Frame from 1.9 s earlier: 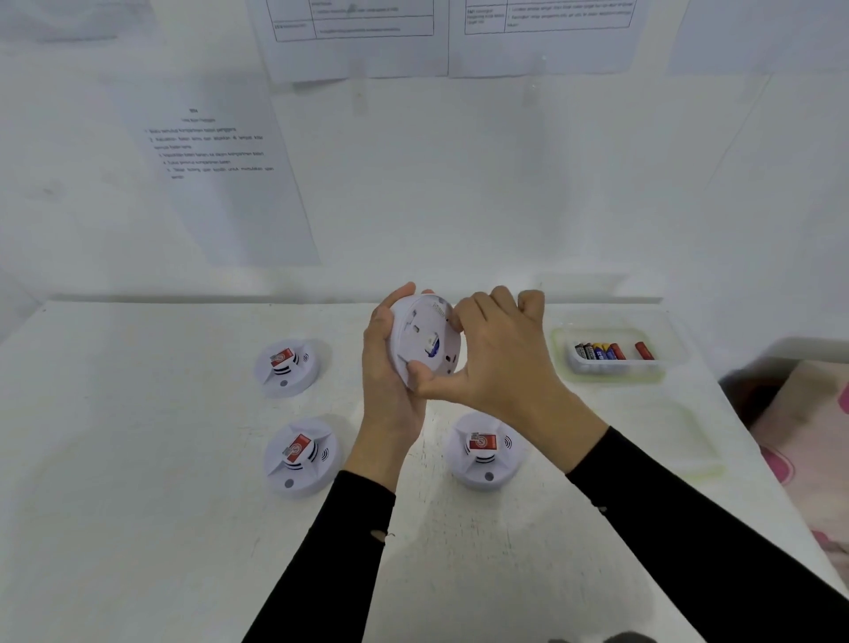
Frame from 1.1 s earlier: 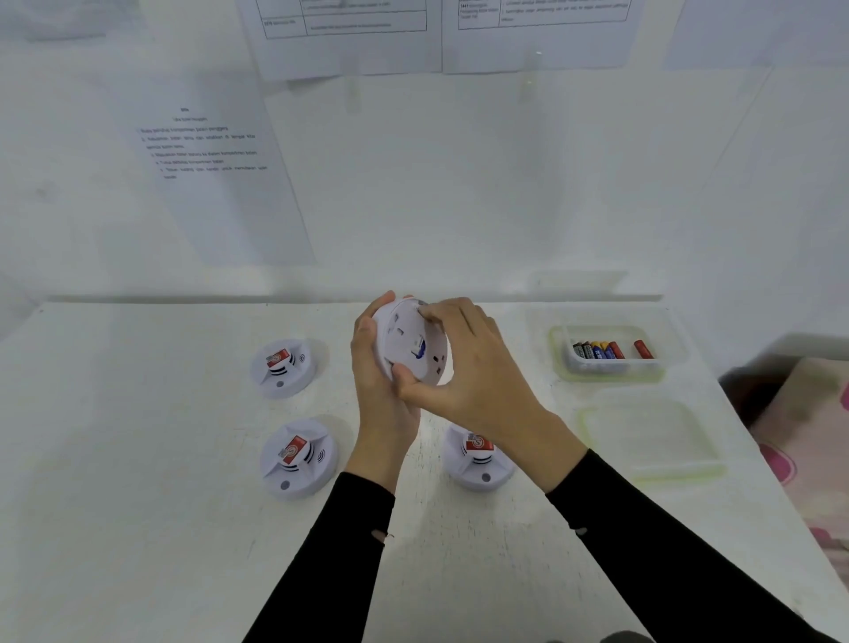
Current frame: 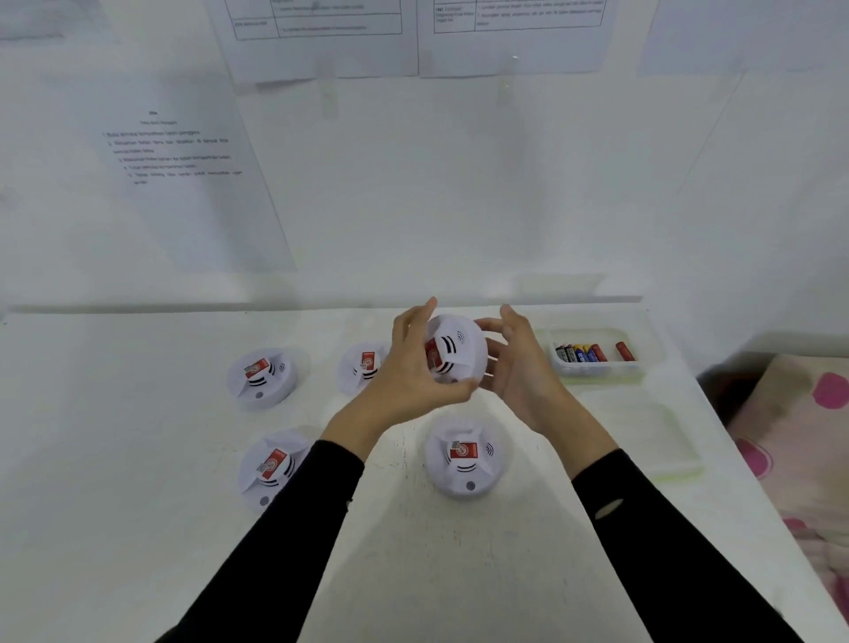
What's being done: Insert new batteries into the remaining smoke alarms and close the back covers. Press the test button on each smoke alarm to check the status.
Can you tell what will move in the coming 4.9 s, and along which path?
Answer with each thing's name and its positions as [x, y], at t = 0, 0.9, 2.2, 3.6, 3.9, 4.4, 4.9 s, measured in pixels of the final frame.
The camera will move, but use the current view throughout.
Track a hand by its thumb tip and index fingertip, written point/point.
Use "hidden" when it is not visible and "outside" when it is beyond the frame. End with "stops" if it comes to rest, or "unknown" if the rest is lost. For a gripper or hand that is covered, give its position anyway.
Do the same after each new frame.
left hand: [474, 380]/[433, 299] [446, 360]/[441, 339] stops
right hand: [498, 308]/[466, 330] [477, 375]/[486, 338] stops

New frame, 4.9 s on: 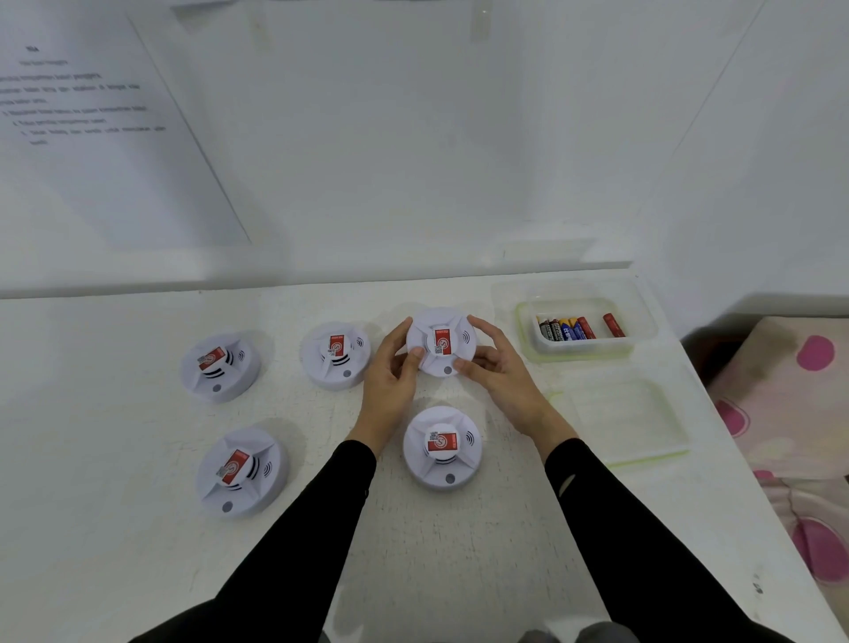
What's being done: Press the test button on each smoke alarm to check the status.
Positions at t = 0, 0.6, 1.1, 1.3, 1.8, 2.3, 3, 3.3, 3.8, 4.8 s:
left hand: [418, 350]/[409, 321] [417, 351]/[409, 324] [422, 351]/[413, 325] [422, 351]/[413, 326] [427, 357]/[417, 337] [380, 344]/[386, 325] [311, 347]/[314, 332] [313, 357]/[314, 325] stops
right hand: [454, 362]/[465, 321] [454, 363]/[464, 322] [459, 364]/[471, 324] [459, 362]/[471, 328] [461, 368]/[472, 337] [476, 342]/[469, 316] [346, 379]/[363, 343] [342, 383]/[359, 333] [336, 378]/[355, 329] [336, 377]/[354, 328]

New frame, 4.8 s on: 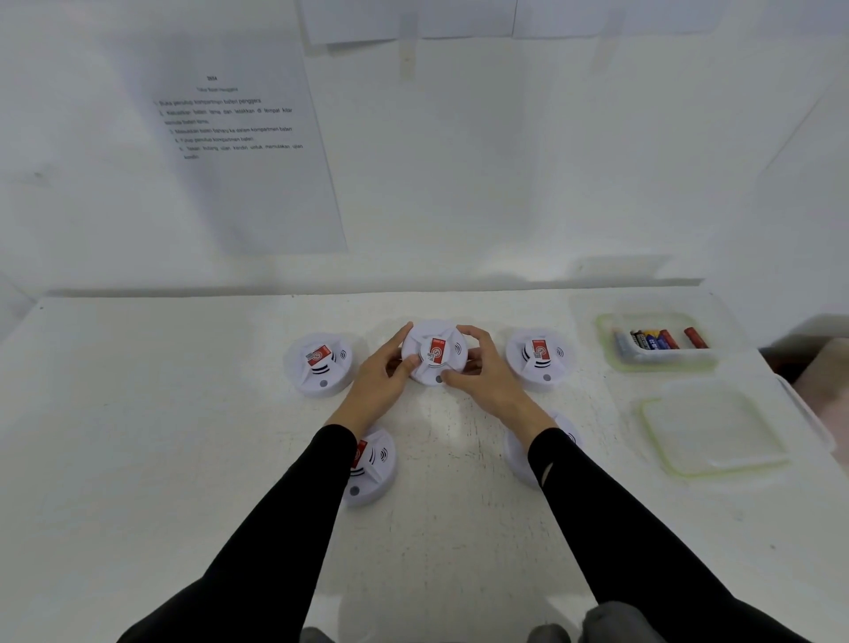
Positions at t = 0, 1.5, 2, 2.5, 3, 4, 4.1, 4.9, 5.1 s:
left hand: [415, 355]/[408, 323] [414, 355]/[407, 323] [415, 356]/[408, 323] [415, 355]/[408, 323] [413, 356]/[406, 325] [414, 360]/[413, 355] [414, 357]/[413, 356] [307, 341]/[312, 327] [275, 364]/[277, 358]
right hand: [440, 375]/[455, 330] [438, 375]/[454, 330] [439, 377]/[455, 331] [439, 376]/[455, 331] [444, 375]/[455, 333] [443, 376]/[451, 339] [442, 375]/[448, 340] [417, 362]/[407, 341] [368, 369]/[357, 348]

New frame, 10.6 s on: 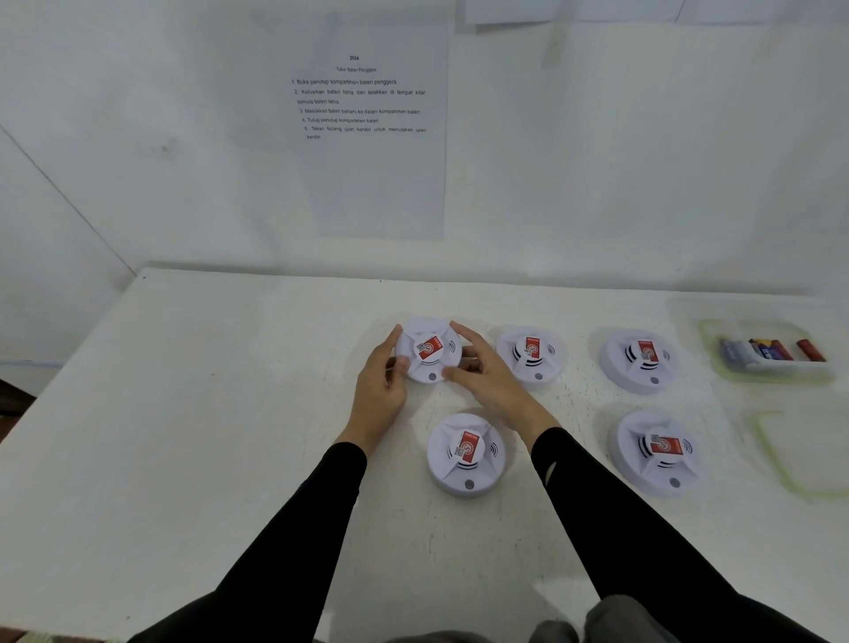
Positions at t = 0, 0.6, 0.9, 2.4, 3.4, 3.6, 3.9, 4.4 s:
left hand: [403, 356]/[398, 329] [403, 355]/[395, 329] [399, 354]/[394, 331] [429, 448]/[431, 427] [446, 464]/[438, 429] stops
right hand: [443, 372]/[449, 326] [444, 373]/[451, 328] [440, 371]/[449, 326] [487, 477]/[496, 435] [482, 494]/[504, 429] stops

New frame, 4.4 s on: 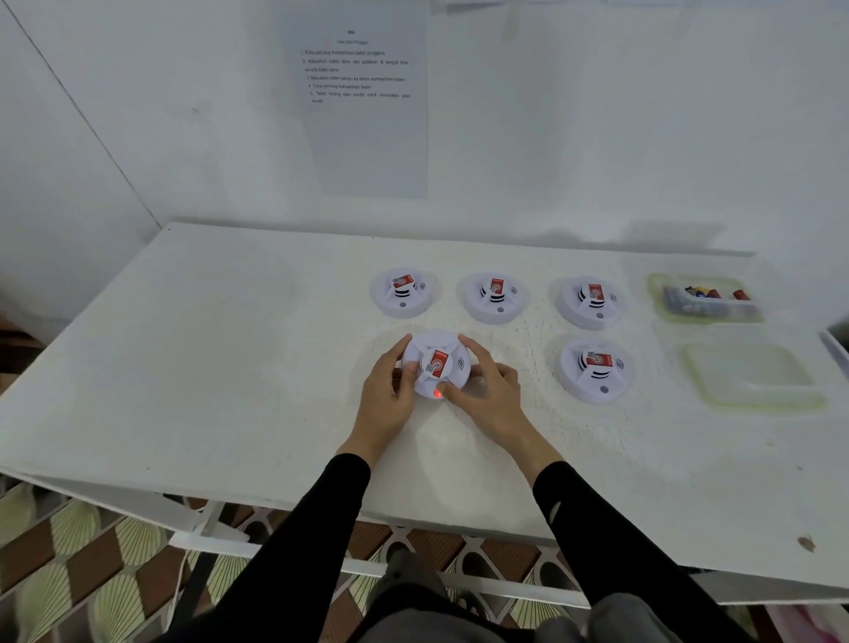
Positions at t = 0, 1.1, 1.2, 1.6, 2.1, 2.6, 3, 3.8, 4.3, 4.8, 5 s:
left hand: [412, 359]/[411, 338] [412, 359]/[412, 338] [413, 359]/[411, 337] [412, 360]/[411, 338] [413, 359]/[411, 337] [412, 360]/[409, 338] [413, 356]/[413, 342] [409, 354]/[416, 328] [561, 357]/[542, 340] [565, 356]/[558, 328] [564, 359]/[559, 332]
right hand: [442, 380]/[464, 335] [444, 381]/[464, 337] [444, 381]/[464, 337] [443, 381]/[464, 338] [446, 386]/[463, 336] [453, 379]/[466, 337] [454, 376]/[468, 339] [482, 372]/[481, 340] [619, 376]/[629, 359] [601, 378]/[617, 338] [599, 384]/[618, 340]

